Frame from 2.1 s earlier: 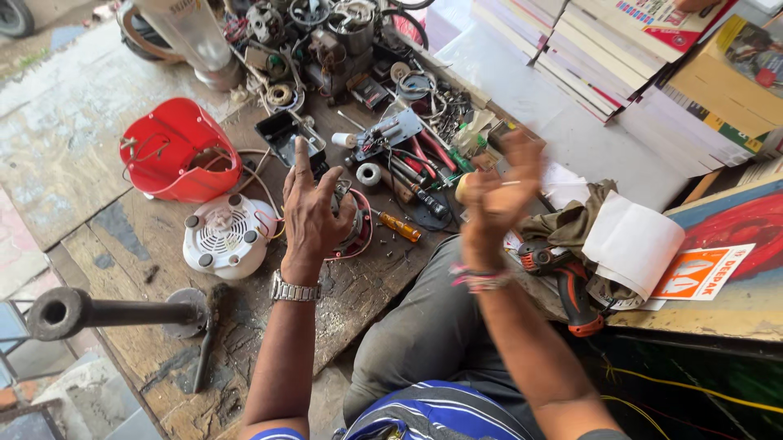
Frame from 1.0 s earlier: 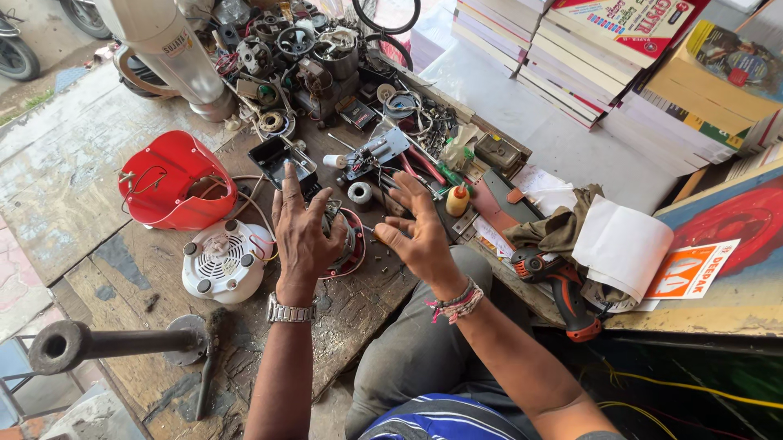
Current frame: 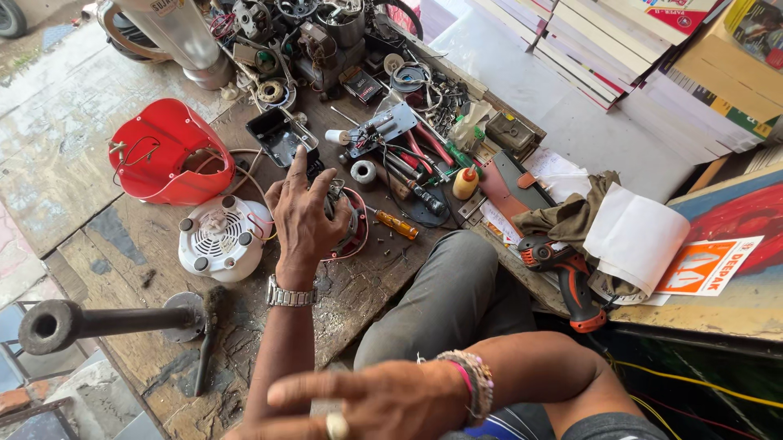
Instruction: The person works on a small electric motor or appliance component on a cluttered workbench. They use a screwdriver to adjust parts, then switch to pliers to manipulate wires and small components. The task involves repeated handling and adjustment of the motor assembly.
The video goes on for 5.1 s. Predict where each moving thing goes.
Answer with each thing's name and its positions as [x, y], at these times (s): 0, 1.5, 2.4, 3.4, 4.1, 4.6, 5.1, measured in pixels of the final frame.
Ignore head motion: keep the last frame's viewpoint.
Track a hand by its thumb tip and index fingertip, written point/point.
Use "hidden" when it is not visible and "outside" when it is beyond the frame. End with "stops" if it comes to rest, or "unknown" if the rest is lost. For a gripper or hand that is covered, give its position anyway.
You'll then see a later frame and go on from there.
black-handled socket screwdriver: [427, 199] [427, 199] [427, 199] [427, 199] [427, 199] [427, 199] [412, 181]
left hand: [342, 202]/[331, 172] [342, 189]/[285, 143] [341, 195]/[312, 159] [337, 198]/[295, 162] [340, 204]/[311, 151] [335, 218]/[311, 149] [349, 184]/[344, 156]

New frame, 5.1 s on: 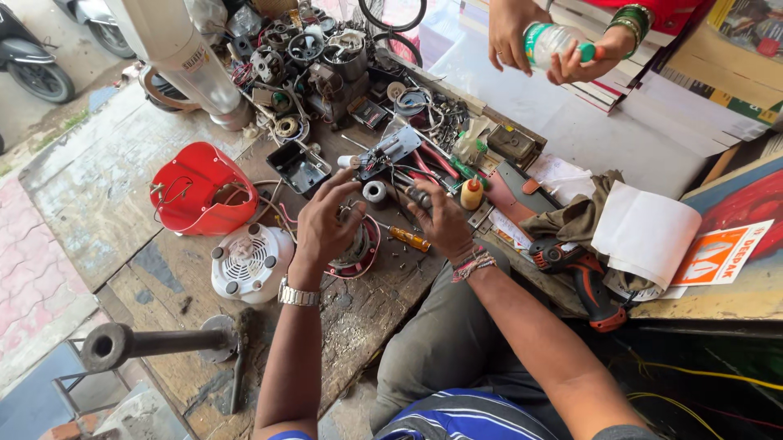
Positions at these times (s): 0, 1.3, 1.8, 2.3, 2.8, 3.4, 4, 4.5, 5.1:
black-handled socket screwdriver: [418, 197] [322, 168] [313, 172] [310, 181] [305, 175] [302, 188] stops
left hand: [361, 205]/[355, 179] [363, 201]/[362, 192] [364, 201]/[359, 197] [365, 200]/[353, 204] [367, 199]/[356, 201] [362, 201]/[353, 202] [366, 200]/[355, 200] stops
right hand: [407, 200]/[416, 179] [330, 186]/[314, 140] [320, 189]/[304, 139] [310, 139]/[314, 151] [308, 134]/[321, 150] [299, 142]/[309, 153] [296, 139]/[308, 156] [301, 138]/[313, 157] [308, 149]/[321, 165]

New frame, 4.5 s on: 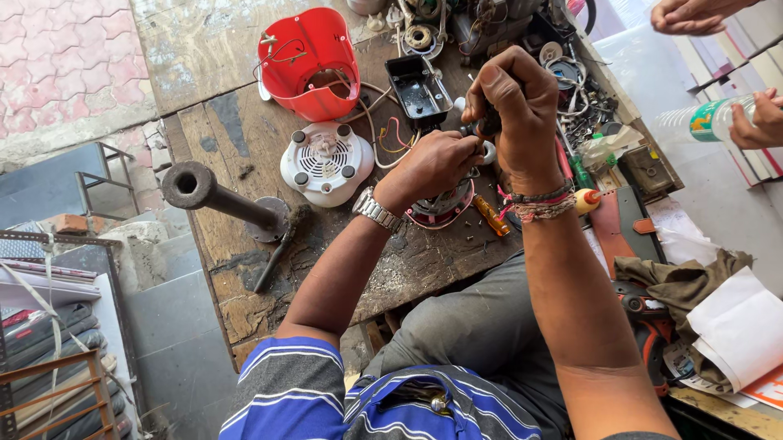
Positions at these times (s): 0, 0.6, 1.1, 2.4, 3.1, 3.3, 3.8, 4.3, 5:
small electric motor with wires on red base: [440, 203] [441, 201] [441, 202] [441, 197] [441, 194] [440, 195] [441, 198] [439, 197] [433, 182]
black-handled socket screwdriver: [486, 123] [514, 96] [589, 101] [537, 189] [544, 210] stops
left hand: [483, 160]/[470, 154] [481, 164]/[475, 157] [481, 164]/[474, 154] [470, 139]/[474, 113] [455, 129]/[460, 95] [454, 128]/[458, 98] [462, 129]/[460, 103] [464, 125]/[462, 101] [387, 161]/[401, 158]
right hand: [491, 68]/[485, 95] [492, 85]/[488, 108] [486, 119]/[508, 81] [522, 204]/[520, 193] [465, 169]/[465, 171] [469, 170]/[471, 168] [473, 180]/[470, 154] [468, 213]/[469, 201] [490, 210]/[500, 192]

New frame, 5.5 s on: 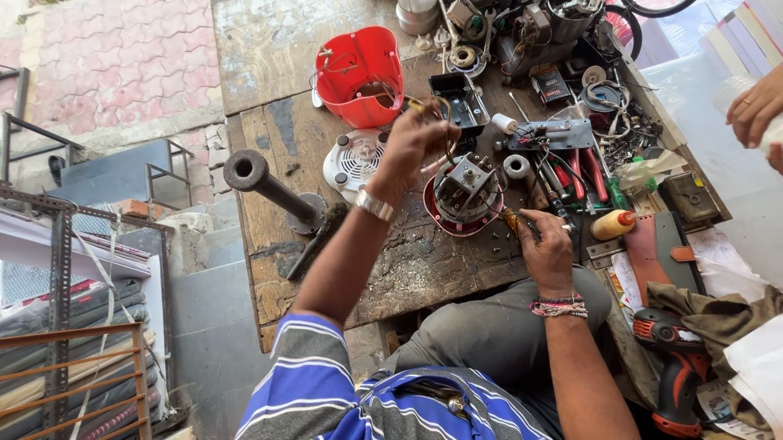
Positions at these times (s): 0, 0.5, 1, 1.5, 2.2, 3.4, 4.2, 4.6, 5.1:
left hand: [444, 121]/[444, 105] [433, 32]/[435, 22] [416, 21]/[416, 25] [395, 41]/[387, 28] [447, 211]/[438, 209] [459, 200]/[442, 201] [450, 207]/[437, 208] stops
right hand: [520, 225]/[524, 211] [519, 228]/[523, 213] [517, 228]/[520, 214] [519, 228]/[522, 215] [519, 226]/[522, 215] [522, 225]/[525, 214] [518, 224]/[522, 213] [520, 224]/[527, 210] [545, 220]/[609, 201]

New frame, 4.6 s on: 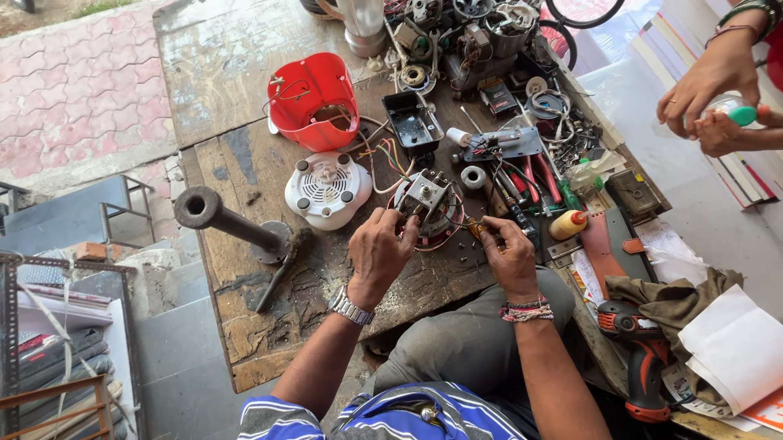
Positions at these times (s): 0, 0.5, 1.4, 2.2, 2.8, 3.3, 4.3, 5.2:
small electric motor with wires on red base: [428, 208] [427, 209] [431, 216] [431, 216] [428, 227] [429, 224] [431, 226] [434, 232]
black-handled socket screwdriver: [519, 216] [519, 216] [519, 218] [525, 213] [496, 138] [481, 128] [459, 143] [466, 129]
left hand: [416, 219]/[400, 225] [412, 221]/[399, 226] [408, 222]/[407, 211] [469, 97]/[478, 59] [479, 188]/[487, 168] [476, 182]/[469, 171] [470, 180]/[461, 173] [473, 187]/[464, 183]
right hand: [482, 231]/[488, 217] [504, 226]/[560, 202] [518, 222]/[538, 191] [523, 222]/[537, 199] [496, 150]/[506, 108] [472, 138]/[473, 101] [459, 112]/[446, 105] [477, 105]/[475, 128]

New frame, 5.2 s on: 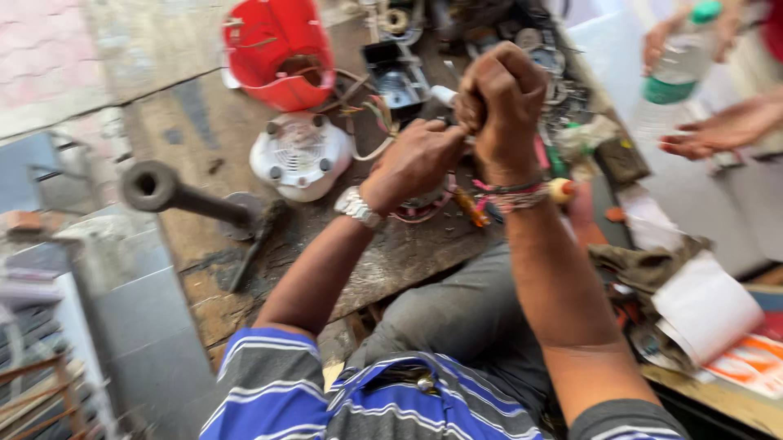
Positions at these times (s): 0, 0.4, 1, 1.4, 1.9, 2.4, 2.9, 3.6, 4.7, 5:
small electric motor with wires on red base: [422, 202] [424, 197] [425, 197] [420, 195] [421, 194] [423, 194] [423, 196] hidden [411, 177] [411, 177]
black-handled socket screwdriver: [479, 95] [483, 87] [662, 96] [634, 149] [510, 186] [500, 182] stops
red and green screwdriver: [508, 150] [508, 150] [508, 150] [508, 150] [508, 150] hidden hidden [598, 236] [451, 270] [449, 272]
red-handled pliers: [532, 143] [532, 143] [532, 143] [532, 143] [532, 143] [532, 143] [532, 143] [532, 143] [525, 124] [514, 131]
left hand: [463, 153]/[454, 148] [453, 148]/[443, 146] [460, 156]/[458, 130] [444, 142]/[449, 106] [436, 137]/[447, 105] [447, 134]/[448, 102] [447, 132]/[448, 103] [472, 174]/[473, 147] [433, 283]/[427, 275] [433, 283]/[426, 276]
right hand: [482, 62]/[477, 90] [459, 63]/[453, 73] [615, 80]/[640, 70] [604, 149]/[636, 143] [501, 203]/[506, 185] [498, 145]/[502, 125] [503, 143]/[509, 140] [574, 235]/[608, 227] [516, 133]/[523, 130] [504, 137]/[527, 129]

